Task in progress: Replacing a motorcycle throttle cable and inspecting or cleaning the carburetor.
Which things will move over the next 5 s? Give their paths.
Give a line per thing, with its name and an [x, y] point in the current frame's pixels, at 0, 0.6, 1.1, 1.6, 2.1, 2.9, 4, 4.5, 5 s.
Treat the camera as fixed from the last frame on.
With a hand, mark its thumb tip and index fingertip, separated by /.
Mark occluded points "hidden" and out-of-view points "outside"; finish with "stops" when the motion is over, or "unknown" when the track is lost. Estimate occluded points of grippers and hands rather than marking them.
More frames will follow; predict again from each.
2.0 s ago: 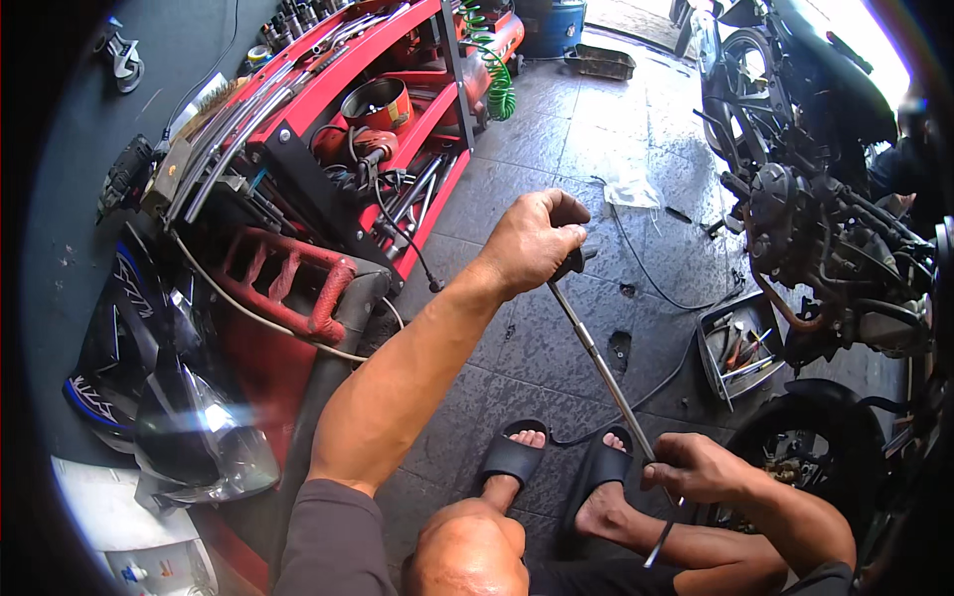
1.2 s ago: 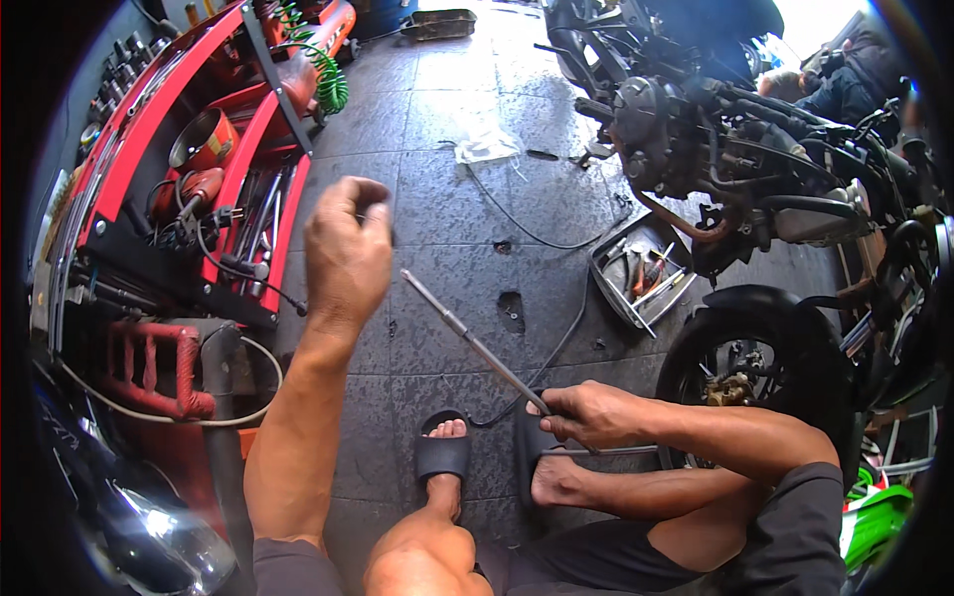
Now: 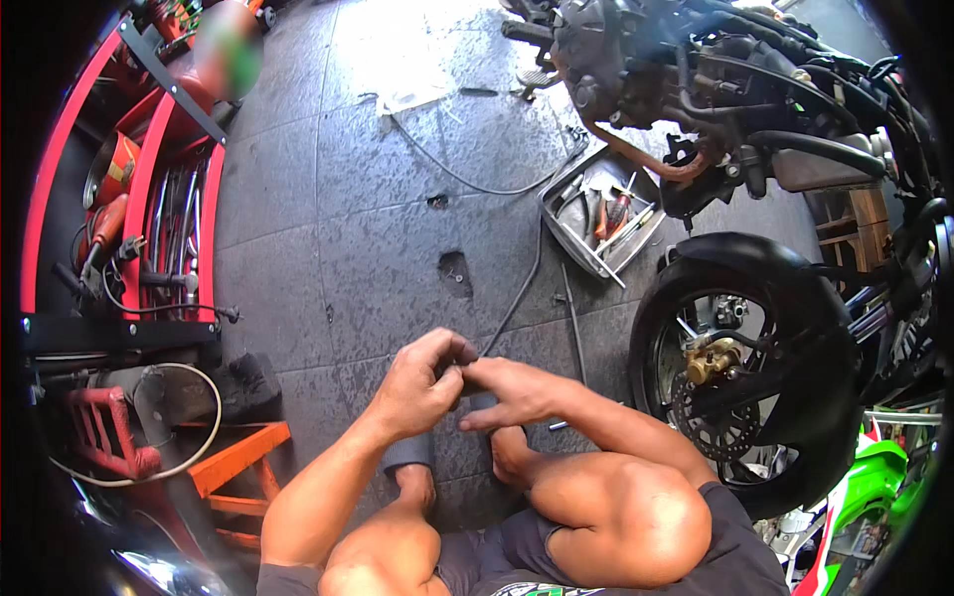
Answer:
black three-way socket wrench: [539, 312] [579, 328] stops
orange-handled pliers: [605, 218] [605, 218] [615, 207] [608, 192] [531, 297] [524, 273] stops
black throttle cable: [525, 289] [502, 292] [484, 321] [492, 312] [471, 274] [418, 284] [328, 365] [352, 318] [337, 318]
black throttle cable with bent end: [470, 183] [470, 183] [470, 183] [470, 183] [470, 183] [399, 193] [378, 240] [382, 252] [376, 254]
left hand: [453, 373]/[466, 360] [417, 409]/[412, 401] [369, 399]/[361, 395] [399, 399]/[384, 396] [351, 368]/[350, 373] [244, 389]/[255, 388] [252, 188]/[238, 166] [343, 294]/[334, 272] [446, 352]/[449, 328]
right hand: [472, 422]/[461, 379] [596, 271]/[598, 259] [599, 222]/[618, 223] [631, 182]/[623, 191] [552, 299]/[563, 312] [486, 246]/[492, 260] [436, 360]/[434, 355] [478, 372]/[470, 354] [518, 336]/[520, 323]

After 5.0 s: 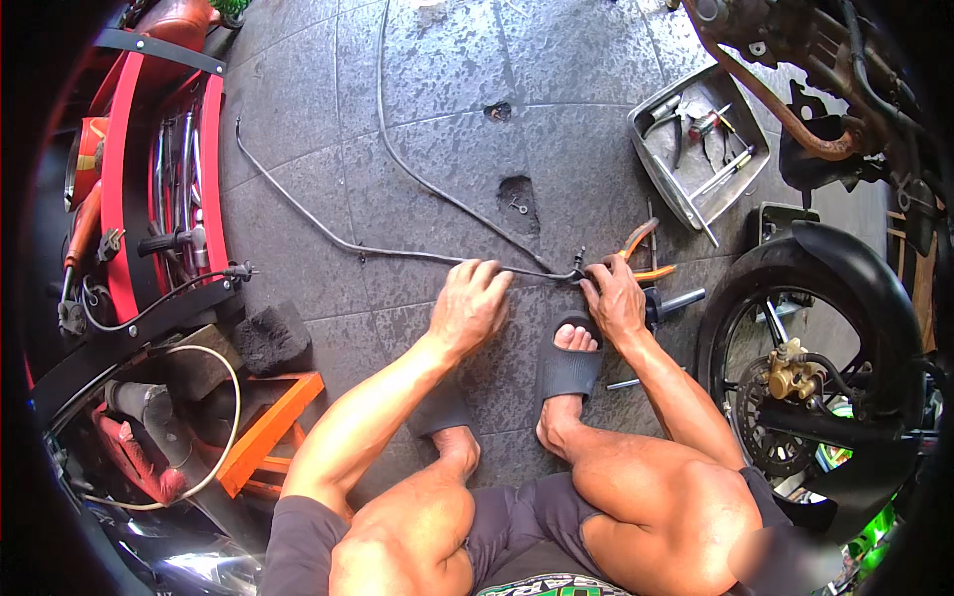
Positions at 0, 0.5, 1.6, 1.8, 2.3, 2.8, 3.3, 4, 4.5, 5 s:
black throttle cable: [373, 250] [365, 266] [349, 270] [343, 268] [361, 263] [349, 267] [354, 271] [345, 272] [337, 271] [337, 270]
black throttle cable with bent end: [417, 179] [413, 184] [395, 186] [393, 187] [393, 175] [390, 183] [393, 184] [387, 179] [384, 186] [371, 178]
left hand: [503, 300]/[508, 272] [516, 302]/[514, 296] [518, 314]/[519, 301] [515, 318]/[517, 306] [528, 322]/[526, 312] [524, 324]/[522, 312] [520, 325]/[524, 312] [518, 330]/[518, 318] [551, 317]/[547, 292] [540, 321]/[532, 312]
right hand: [587, 283]/[592, 267] [583, 275]/[587, 277] [588, 248]/[580, 260] [592, 246]/[584, 256] [599, 246]/[595, 258] [600, 250]/[590, 262] [593, 252]/[582, 264] [591, 259]/[583, 263] [558, 306]/[552, 301] [585, 273]/[583, 273]

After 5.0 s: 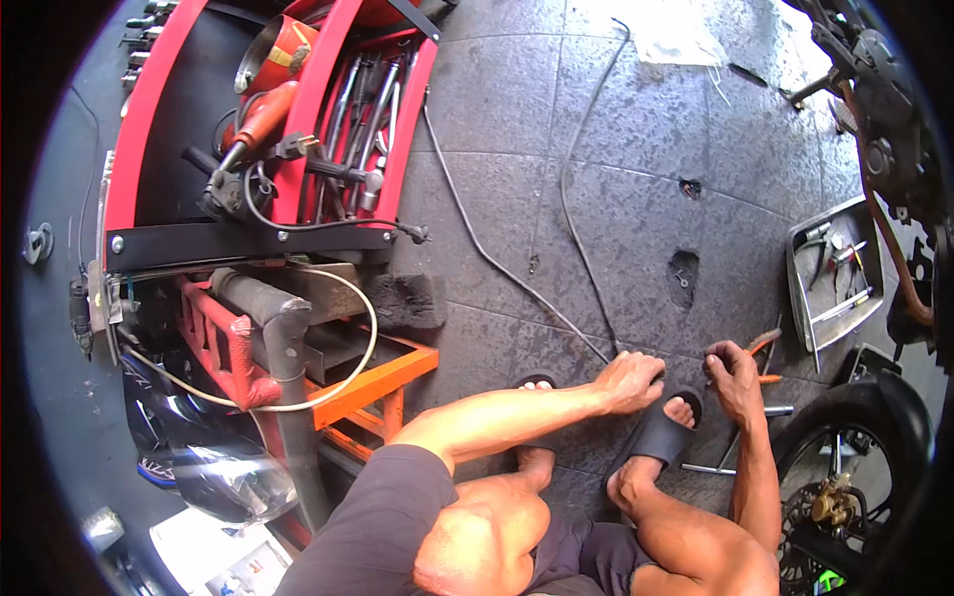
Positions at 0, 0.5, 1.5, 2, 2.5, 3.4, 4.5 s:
orange-handled pliers: [762, 362] [762, 362] [762, 362] [762, 362] [762, 362] [743, 367] [688, 396]
black throttle cable with bent end: [565, 201] [564, 197] [562, 191] [562, 191] [562, 191] [547, 193] [555, 203]
chrome metal pipe: hidden hidden [382, 101] [380, 98] [614, 43] [689, 453] [689, 453]
left hand: [659, 384]/[655, 375] [662, 387]/[657, 380] [380, 134]/[371, 136] [374, 136]/[360, 136] [601, 72]/[570, 71] [671, 372]/[666, 367] [669, 366]/[672, 364]
right hand: [713, 357]/[711, 357] [698, 369]/[697, 372] [707, 345]/[707, 346] [701, 347]/[700, 345] [729, 297]/[737, 261] [746, 379]/[760, 354] [677, 426]/[670, 392]

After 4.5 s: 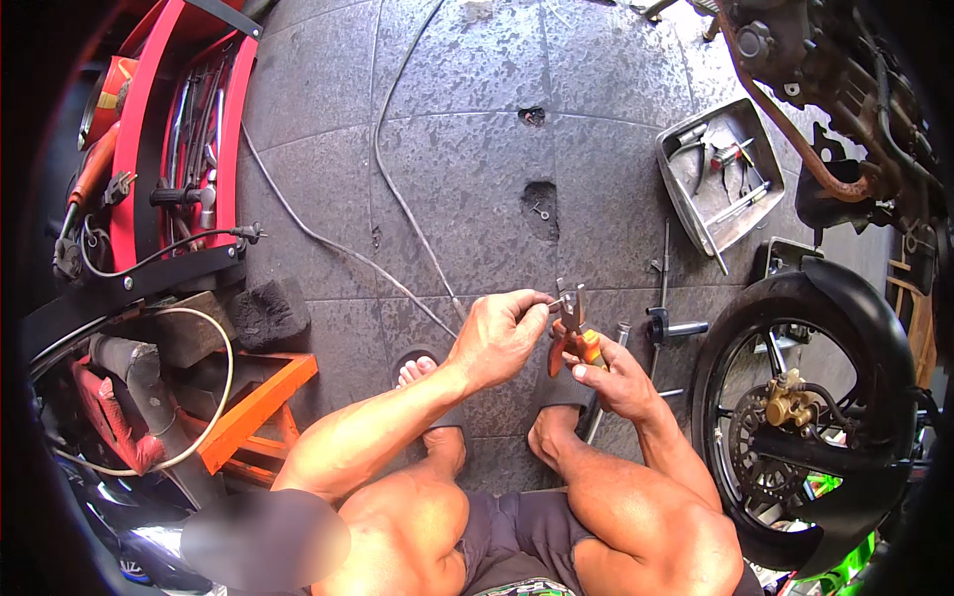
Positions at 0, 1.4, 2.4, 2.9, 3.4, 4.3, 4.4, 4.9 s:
orange-handled pliers: [575, 334] [550, 309] [527, 346] [502, 342] [490, 356] stops
black throttle cable: [350, 253] [359, 232] [364, 223] [364, 223] [359, 226] [361, 262] [355, 269] [358, 281]
black throttle cable with bent end: [380, 167] [379, 162] [358, 171] [358, 171] [370, 159] [385, 170] [386, 167] [392, 176]
chrome metal pipe: [605, 390] [605, 390] [618, 334] [628, 338] [602, 383] [597, 352] stops
left hand: [543, 307]/[548, 303] [553, 324]/[555, 328] [530, 344]/[521, 331] [504, 364]/[488, 340] [510, 276]/[513, 260] [526, 307]/[524, 297] [531, 314]/[529, 302] [536, 321]/[534, 309]
right hand: [574, 369]/[556, 333] [598, 401]/[613, 382] [627, 344]/[629, 350] [624, 367]/[630, 377] [603, 339]/[606, 335] [567, 289]/[561, 295] [567, 290]/[559, 298] [582, 290]/[562, 297]

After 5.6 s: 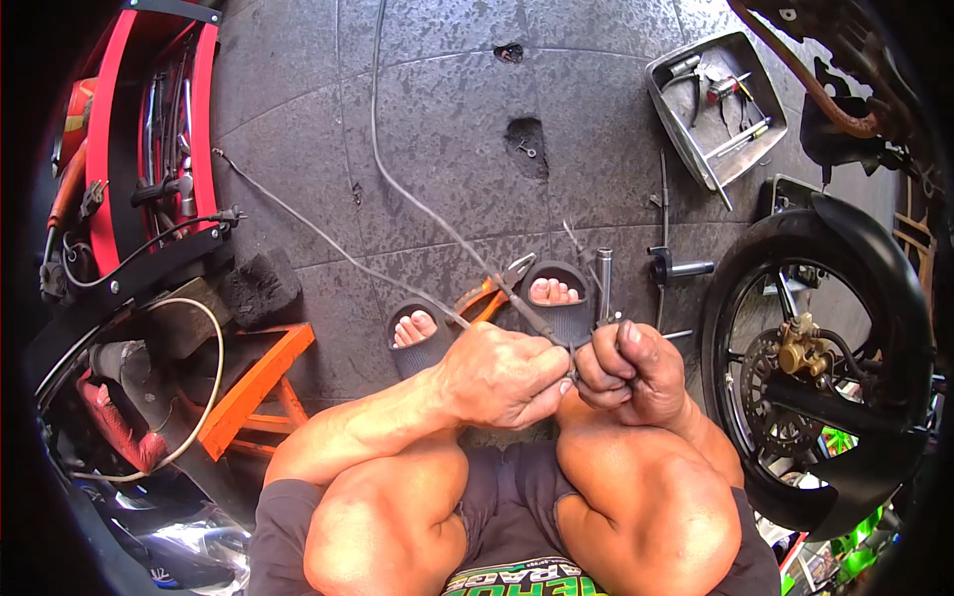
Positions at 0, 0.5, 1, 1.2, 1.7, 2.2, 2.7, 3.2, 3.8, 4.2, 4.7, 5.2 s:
black throttle cable: [365, 270] [362, 284] [353, 260] [347, 257] [343, 276] [340, 297] [385, 310] [388, 303] [388, 296] [387, 295] [353, 295] [344, 292]
black throttle cable with bent end: [385, 173] [388, 174] [368, 189] [358, 184] [375, 186] [389, 208] [431, 212] [437, 211] [433, 212] [429, 206] [409, 192] [409, 192]
left hand: [560, 383]/[534, 378] [552, 377]/[531, 374] [585, 344]/[577, 330] [591, 355]/[578, 341] [591, 364]/[583, 350] [603, 425]/[580, 408] [593, 436]/[574, 426] [590, 429]/[580, 425] [595, 431]/[572, 416] [592, 437]/[574, 422] [527, 404]/[500, 396] [527, 365]/[517, 359]
right hand: [637, 320]/[633, 379] [629, 335]/[632, 391] [700, 285]/[665, 317] [722, 329]/[681, 337] [717, 289]/[692, 330] [721, 361]/[704, 403] [717, 394]/[711, 430] [721, 400]/[714, 434] [776, 330]/[649, 350] [770, 336]/[647, 365] [815, 362]/[736, 342] [735, 296]/[667, 300]

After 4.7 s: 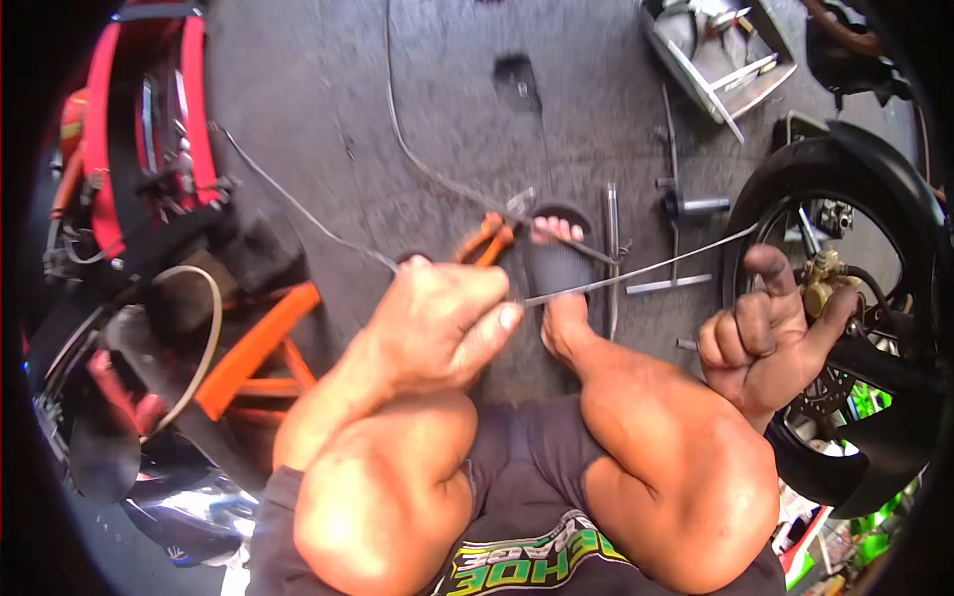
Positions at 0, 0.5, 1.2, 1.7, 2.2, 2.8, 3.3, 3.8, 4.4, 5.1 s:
black throttle cable: [343, 241] [321, 242] [352, 173] [465, 193] [497, 200] [476, 189] [395, 193] [343, 72] [335, 101] [350, 119]
left hand: [516, 339]/[487, 331] [514, 295]/[504, 290] [635, 250]/[613, 229] [465, 216]/[443, 198] [422, 238]/[407, 230] [418, 208]/[407, 196] [394, 196]/[381, 200] [352, 76]/[381, 81] [395, 154]/[416, 172] [389, 185]/[409, 195]
right hand: [844, 299]/[753, 267] [747, 213]/[665, 213] [552, 239]/[544, 190] [736, 78]/[678, 96] [665, 24]/[627, 51] [744, 100]/[717, 100] outside [446, 241]/[451, 263] [471, 244]/[471, 223] [650, 36]/[648, 46]

